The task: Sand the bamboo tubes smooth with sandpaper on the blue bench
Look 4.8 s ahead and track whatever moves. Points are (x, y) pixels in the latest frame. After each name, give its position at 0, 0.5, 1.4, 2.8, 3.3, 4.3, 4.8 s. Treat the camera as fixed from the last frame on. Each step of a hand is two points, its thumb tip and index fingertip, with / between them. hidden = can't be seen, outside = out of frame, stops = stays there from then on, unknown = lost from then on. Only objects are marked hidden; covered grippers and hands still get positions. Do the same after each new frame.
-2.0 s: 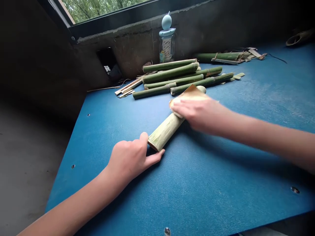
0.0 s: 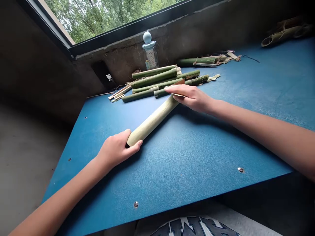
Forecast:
pale peeled bamboo tube: (155, 120) (161, 115) (156, 116) (96, 138) (140, 126) (153, 115) (152, 119)
sheet of sandpaper: (179, 89) (153, 112) (171, 86) (177, 91) (177, 92) (173, 92) (170, 96)
left hand: (140, 141)/(128, 144) (146, 143)/(139, 137) (144, 142)/(138, 137) (119, 101)/(119, 100) (148, 136)/(141, 126) (162, 117)/(152, 116) (138, 138)/(128, 136)
right hand: (174, 99)/(164, 93) (148, 131)/(137, 125) (162, 104)/(154, 100) (171, 96)/(166, 96) (172, 96)/(169, 97) (158, 104)/(152, 102) (169, 107)/(162, 104)

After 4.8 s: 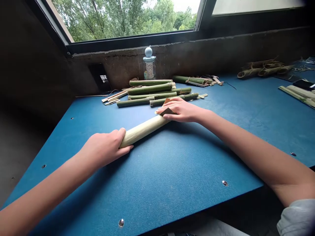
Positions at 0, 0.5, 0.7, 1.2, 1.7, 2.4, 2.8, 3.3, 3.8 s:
pale peeled bamboo tube: (147, 127) (160, 126) (160, 126) (155, 124) (154, 125) (153, 128) (153, 126) (155, 124) (156, 123)
sheet of sandpaper: (166, 108) (174, 104) (175, 104) (164, 108) (165, 105) (170, 104) (168, 104) (173, 100) (176, 97)
left hand: (131, 146)/(121, 143) (144, 144)/(133, 143) (144, 144)/(133, 143) (140, 137)/(130, 143) (137, 138)/(129, 142) (139, 143)/(130, 141) (138, 141)/(127, 142) (139, 142)/(130, 138) (139, 142)/(126, 146)
right hand: (164, 117)/(157, 113) (173, 113)/(174, 113) (175, 109)/(180, 113) (162, 115)/(162, 117) (165, 117)/(154, 116) (166, 114)/(159, 113) (162, 112)/(157, 113) (168, 106)/(163, 108) (169, 102)/(162, 104)

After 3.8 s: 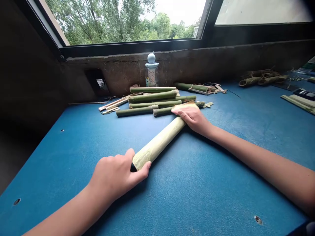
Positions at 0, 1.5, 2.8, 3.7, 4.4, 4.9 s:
pale peeled bamboo tube: (163, 138) (162, 144) (162, 139) (160, 141) (165, 143) (166, 146)
sheet of sandpaper: (185, 108) (169, 128) (160, 144) (176, 124) (169, 136) (163, 147)
left hand: (145, 163)/(128, 167) (148, 167)/(138, 161) (146, 162)/(134, 165) (145, 165)/(141, 154) (153, 171)/(148, 163) (153, 171)/(149, 160)
right hand: (178, 113)/(169, 114) (166, 141)/(157, 140) (160, 147)/(150, 139) (175, 116)/(170, 119) (157, 143)/(159, 146) (158, 164)/(153, 144)

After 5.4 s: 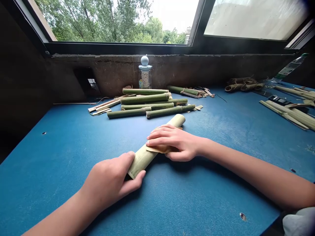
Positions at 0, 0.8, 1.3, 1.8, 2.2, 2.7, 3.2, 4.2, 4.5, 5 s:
pale peeled bamboo tube: (156, 146) (150, 140) (150, 140) (152, 140) (153, 140) (153, 142) (159, 143) (160, 143) (156, 140) (160, 144)
sheet of sandpaper: (160, 148) (172, 116) (173, 116) (153, 135) (174, 112) (162, 123) (172, 113) (176, 115) (179, 112) (176, 113)
left hand: (139, 170)/(131, 163) (131, 155)/(119, 164) (137, 164)/(123, 160) (138, 162)/(126, 162) (138, 163)/(126, 162) (141, 163)/(127, 168) (146, 168)/(128, 168) (148, 169)/(131, 170) (143, 160)/(129, 169) (147, 170)/(132, 174)
right hand: (167, 151)/(148, 144) (171, 122)/(162, 118) (170, 112)/(168, 115) (153, 140)/(147, 136) (174, 105)/(172, 115) (161, 123)/(161, 127) (171, 107)/(178, 117) (174, 104)/(175, 113) (180, 99)/(176, 110) (174, 101)/(175, 111)

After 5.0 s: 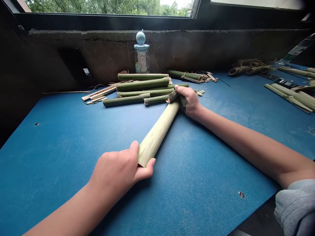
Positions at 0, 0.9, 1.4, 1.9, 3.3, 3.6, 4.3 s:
pale peeled bamboo tube: (159, 131) (160, 132) (148, 121) (152, 114) (144, 110) (136, 123) (127, 135)
sheet of sandpaper: (177, 98) (177, 98) (188, 94) (213, 68) hidden (196, 71) (181, 83)
left hand: (147, 157)/(131, 161) (149, 161)/(136, 160) (125, 139)/(121, 137) (123, 146)/(118, 131) (111, 152)/(104, 145) (112, 169)/(112, 169) (106, 174)/(96, 186)
right hand: (175, 84)/(175, 96) (175, 85)/(175, 97) (190, 73)/(185, 86) (238, 29)/(213, 50) unknown

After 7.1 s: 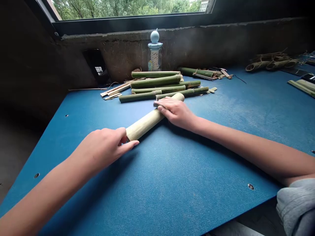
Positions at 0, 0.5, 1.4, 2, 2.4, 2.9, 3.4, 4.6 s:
pale peeled bamboo tube: (154, 118) (156, 119) (156, 123) (157, 124) (160, 121) (160, 121) (158, 123) (161, 114)
sheet of sandpaper: (160, 104) (160, 105) (155, 118) (161, 107) (150, 129) (153, 125) (169, 109) (182, 91)
left hand: (136, 143)/(121, 146) (142, 143)/(125, 136) (144, 146)/(133, 145) (148, 156)/(135, 142) (147, 158)/(137, 142) (147, 157)/(137, 142) (145, 154)/(135, 146) (134, 135)/(132, 131)
right hand: (157, 110)/(153, 110) (157, 117)/(149, 114) (155, 130)/(146, 125) (160, 117)/(152, 113) (153, 144)/(141, 134) (153, 142)/(141, 131) (157, 124)/(151, 120) (184, 91)/(180, 93)

